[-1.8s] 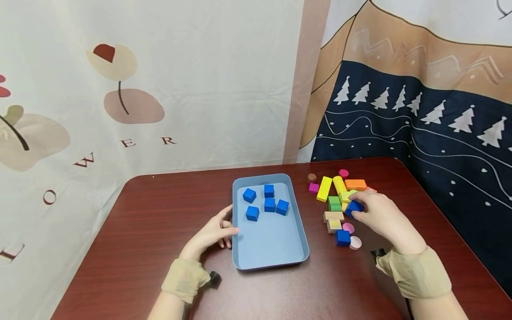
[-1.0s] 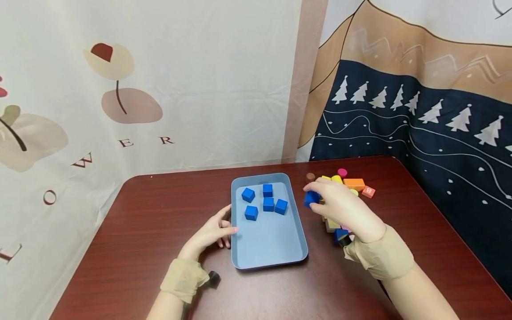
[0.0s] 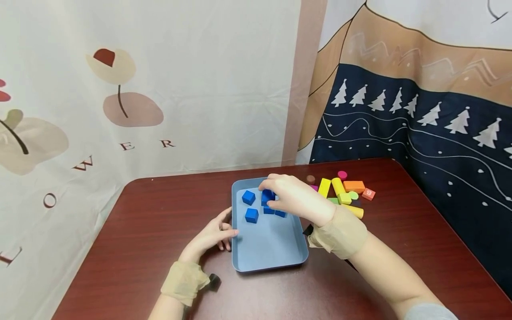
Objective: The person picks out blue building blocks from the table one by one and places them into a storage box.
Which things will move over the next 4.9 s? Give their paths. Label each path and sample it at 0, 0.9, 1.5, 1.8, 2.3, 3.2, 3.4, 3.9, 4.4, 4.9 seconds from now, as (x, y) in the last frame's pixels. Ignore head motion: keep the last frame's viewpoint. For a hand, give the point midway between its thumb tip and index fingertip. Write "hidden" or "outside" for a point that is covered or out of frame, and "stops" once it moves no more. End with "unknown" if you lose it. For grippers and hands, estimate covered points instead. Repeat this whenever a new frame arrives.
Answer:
blue cube block: (268, 198) (260, 207) (262, 216) (262, 219) stops
right hand: (256, 199) (248, 211) (252, 217) (252, 219) (252, 221) (251, 218) (252, 216) (263, 207) (282, 202) (306, 202)

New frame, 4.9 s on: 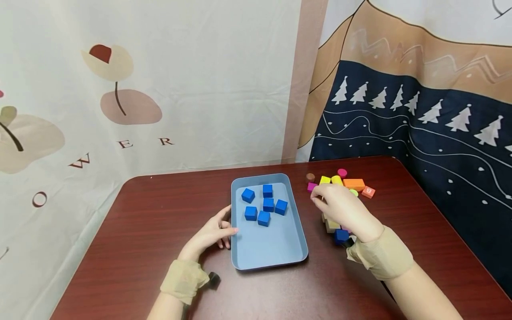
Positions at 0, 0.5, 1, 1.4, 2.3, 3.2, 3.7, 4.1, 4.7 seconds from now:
blue cube block: (342, 237) (342, 237) (342, 237) (342, 237) (341, 236) (341, 236) (337, 231) (334, 228) (329, 221)
right hand: (306, 201) (323, 210) (333, 221) (332, 230) (331, 238) (331, 238) (327, 233) (324, 229) (319, 222)

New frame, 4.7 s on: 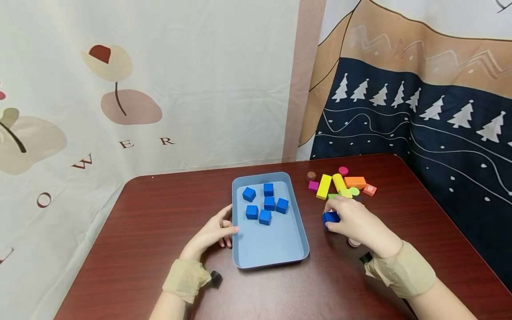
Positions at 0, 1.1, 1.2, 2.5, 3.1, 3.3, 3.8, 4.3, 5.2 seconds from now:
blue cube block: (330, 220) (309, 207) (306, 207) (279, 211) (276, 212) (275, 212) (275, 216) (277, 217) (278, 220)
right hand: (320, 221) (298, 209) (296, 209) (268, 213) (265, 215) (265, 216) (265, 218) (266, 219) (267, 222)

